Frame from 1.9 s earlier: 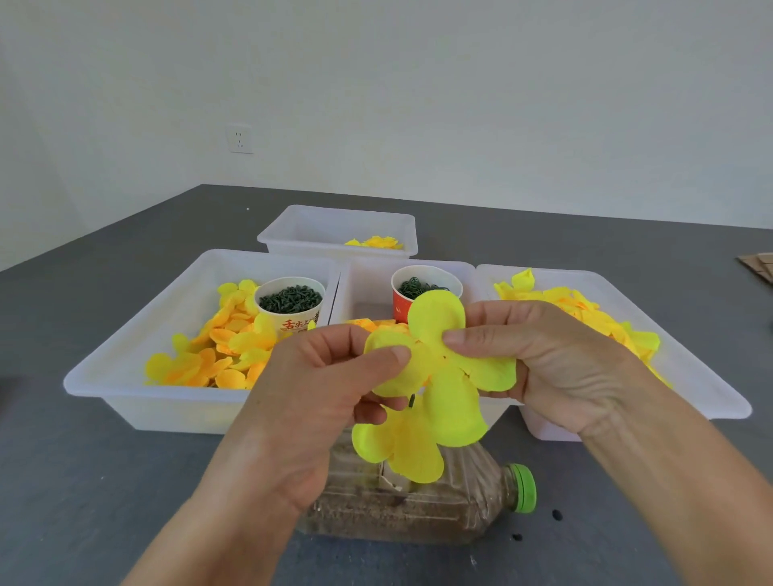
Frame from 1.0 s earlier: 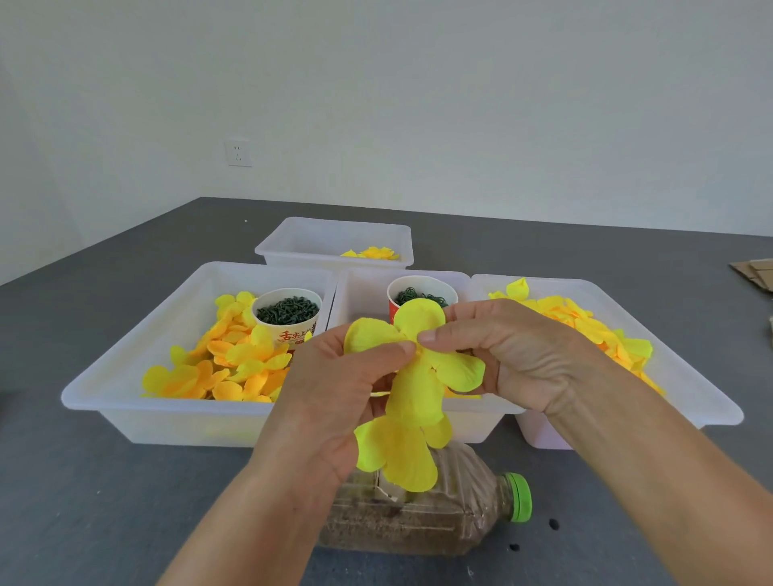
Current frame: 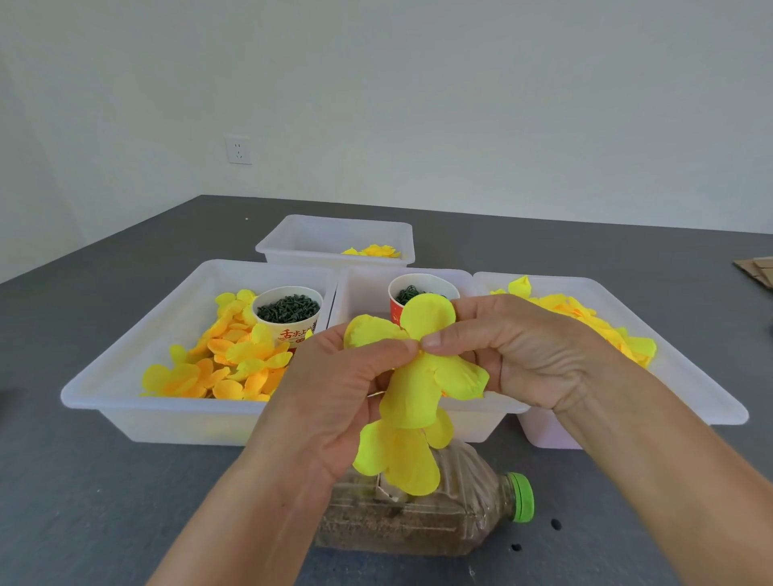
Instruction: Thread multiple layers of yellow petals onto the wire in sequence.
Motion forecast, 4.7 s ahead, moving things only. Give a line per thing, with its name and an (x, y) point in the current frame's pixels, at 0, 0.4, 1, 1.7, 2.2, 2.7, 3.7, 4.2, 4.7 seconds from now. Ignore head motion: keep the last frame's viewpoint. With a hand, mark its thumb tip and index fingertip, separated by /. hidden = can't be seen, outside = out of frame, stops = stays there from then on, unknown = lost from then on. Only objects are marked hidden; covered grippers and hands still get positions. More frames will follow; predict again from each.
rounded yellow petal layer: (418, 355) (412, 358) (416, 361) (415, 373) (417, 384) (410, 395) (407, 405) (409, 417) (409, 422)
left hand: (418, 350)/(418, 341) (411, 356)/(407, 343) (418, 365)/(415, 349) (348, 345)/(369, 350) (345, 401)/(346, 389) (389, 433)/(380, 396) (384, 401)/(394, 409) (397, 423)/(396, 412) (396, 426)/(394, 414)
right hand: (428, 355)/(400, 340) (411, 354)/(402, 341) (412, 358)/(411, 346) (414, 373)/(405, 359) (427, 392)/(396, 378) (416, 395)/(390, 383) (405, 409)/(395, 379) (403, 415)/(395, 385) (404, 427)/(395, 402)

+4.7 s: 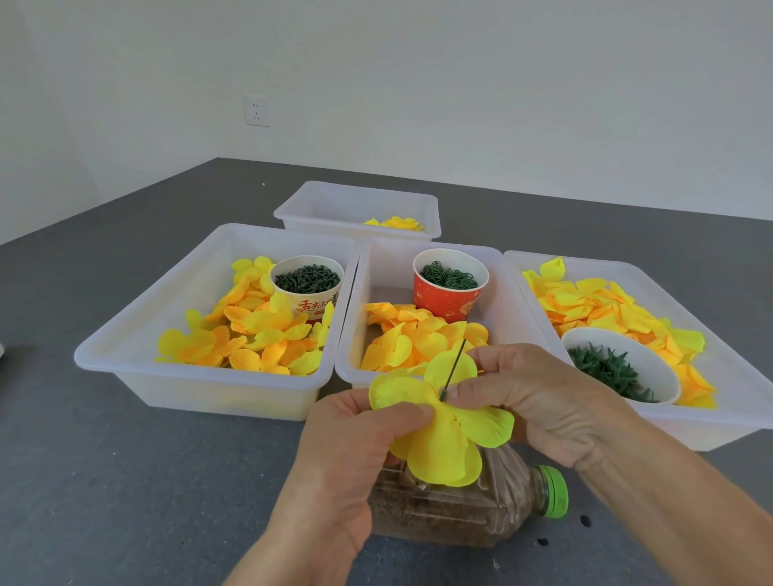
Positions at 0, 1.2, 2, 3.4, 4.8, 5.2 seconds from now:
rounded yellow petal layer: (442, 408) (438, 427) (436, 427) (429, 417) stops
left hand: (428, 411)/(425, 398) (429, 403)/(439, 392) (436, 400)/(445, 396) (432, 346)/(475, 362) (461, 285)/(490, 287) (463, 287)/(487, 280)
right hand: (439, 414)/(426, 385) (427, 415)/(436, 402) (433, 409)/(437, 398) (594, 284)/(587, 283) (645, 238)/(638, 247) (629, 249)/(620, 249)

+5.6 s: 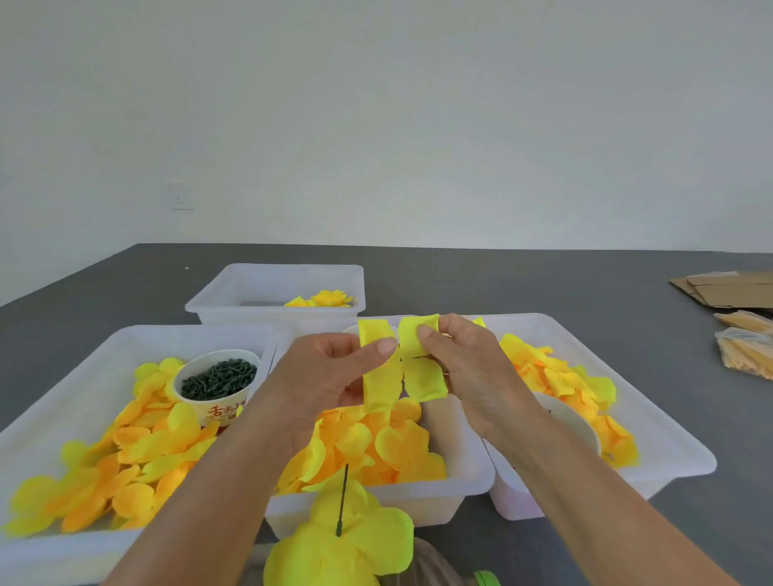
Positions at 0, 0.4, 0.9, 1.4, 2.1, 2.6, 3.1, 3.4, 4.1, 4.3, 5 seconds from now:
pointed yellow petal layer: (401, 359) (340, 350) (317, 386) (323, 368) (341, 450) (341, 449) (341, 470) (345, 473) (337, 474) (336, 485) (345, 500)
left hand: (398, 350)/(396, 358) (331, 359)/(343, 342) (311, 384)/(297, 379) (311, 362)/(313, 340) (330, 476)/(352, 434) (327, 464)/(344, 439) (335, 500)/(350, 467) (337, 501)/(351, 467) (300, 399)/(321, 443) (270, 415)/(299, 446) (294, 538)/(293, 512)
right hand: (416, 327)/(407, 336) (368, 331)/(355, 340) (363, 368)/(347, 371) (366, 360)/(347, 364) (349, 469)/(327, 436) (335, 466)/(329, 441) (330, 470)/(327, 456) (338, 477)/(329, 464) (344, 475)/(338, 477) (346, 481)/(338, 486) (339, 517)/(338, 514)

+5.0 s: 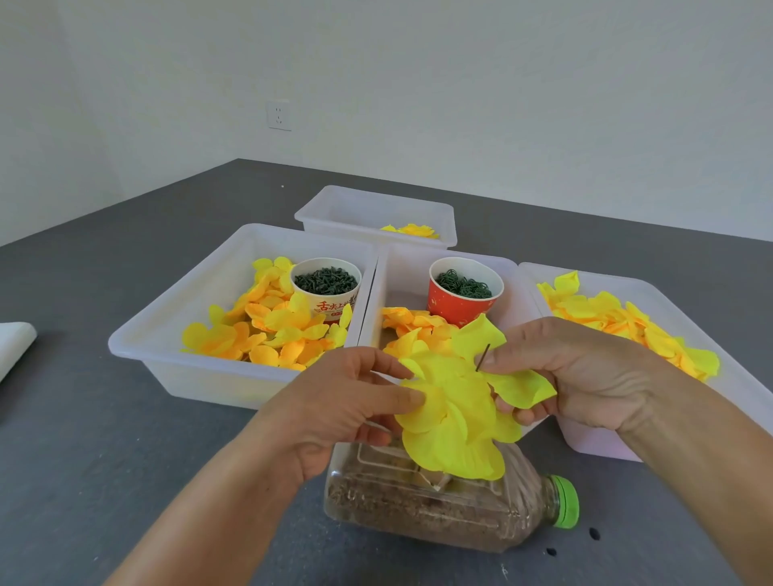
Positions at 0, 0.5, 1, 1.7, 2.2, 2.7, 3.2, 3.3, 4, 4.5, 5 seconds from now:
pointed yellow petal layer: (476, 376) (473, 385) (476, 388) (472, 390) (469, 394) (466, 395) (461, 404) (461, 405) (456, 426) stops
left hand: (422, 398)/(416, 382) (409, 396)/(412, 378) (386, 317)/(398, 351) (420, 365)/(413, 367) (398, 367)/(411, 361) (434, 368)/(414, 365) (427, 378)/(415, 356) (427, 377)/(415, 356) (463, 396)/(471, 393) (462, 395)/(471, 391) (460, 402)/(469, 396)
right hand: (487, 378)/(477, 380) (476, 385)/(472, 399) (472, 389)/(469, 401) (468, 383)/(464, 391) (461, 390)/(461, 399) (457, 389)/(458, 399) (461, 390)/(479, 336) (460, 396)/(476, 337) (439, 413)/(451, 408) (461, 404)/(456, 391) (453, 411)/(460, 403)

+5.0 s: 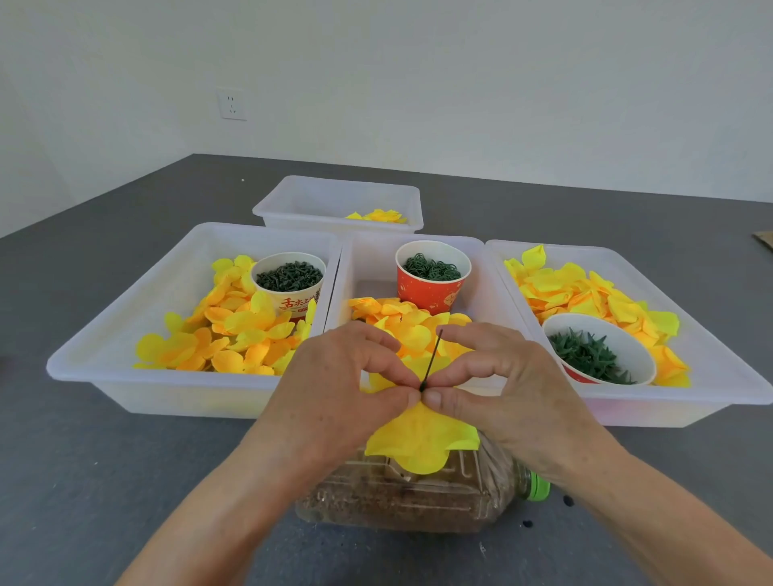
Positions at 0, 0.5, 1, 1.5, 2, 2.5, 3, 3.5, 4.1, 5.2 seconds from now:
pointed yellow petal layer: hidden hidden hidden hidden hidden hidden hidden (597, 219) (492, 252) (419, 288)
left hand: (421, 391)/(429, 385) (419, 393)/(424, 391) (406, 377)/(441, 380) (412, 334)/(454, 334) (411, 334)/(448, 333) (414, 335)/(455, 332) (414, 336)/(455, 333) (417, 335)/(461, 329) (403, 255)/(414, 255) (415, 281)/(419, 249)
right hand: (414, 401)/(418, 394) (415, 400)/(418, 398) (529, 284)/(523, 283) (590, 280)/(595, 290) (567, 255)/(580, 271) (541, 286)/(545, 282) (557, 265)/(562, 274) (625, 224)/(614, 226) (511, 230)/(509, 221) (435, 284)/(449, 289)

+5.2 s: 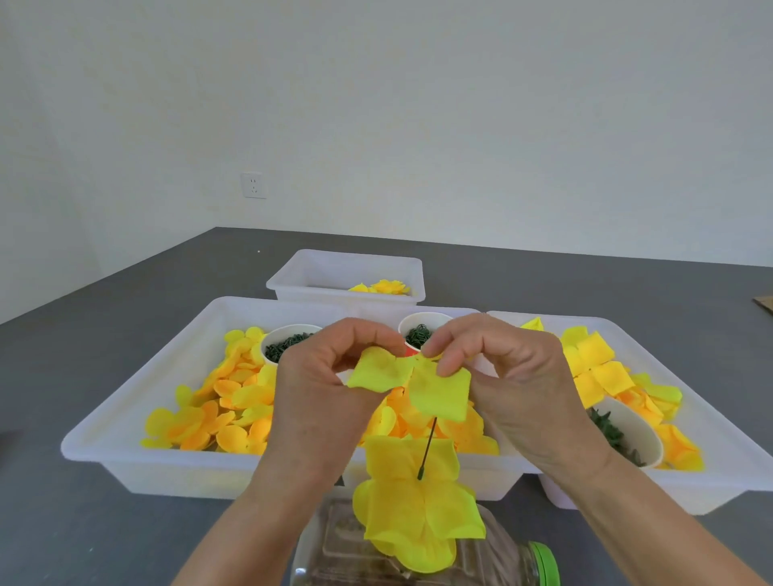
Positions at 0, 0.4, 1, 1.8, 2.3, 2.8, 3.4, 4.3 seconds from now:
pointed yellow petal layer: (413, 377) (422, 376) (429, 359) (439, 381) (437, 407) (434, 418) (438, 419) (433, 433)
left hand: (410, 368)/(412, 342) (416, 370)/(405, 365) (405, 344)/(425, 347) (424, 375)/(424, 385) (435, 419)/(435, 418) (437, 426)/(435, 419) (436, 431)/(437, 422) (415, 422)/(423, 424)
right hand: (428, 372)/(440, 381) (433, 368)/(447, 378) (444, 354)/(414, 347) (444, 391)/(422, 374) (431, 406)/(429, 402) (431, 424)/(419, 417) (428, 418)/(428, 412) (424, 434)/(422, 430)

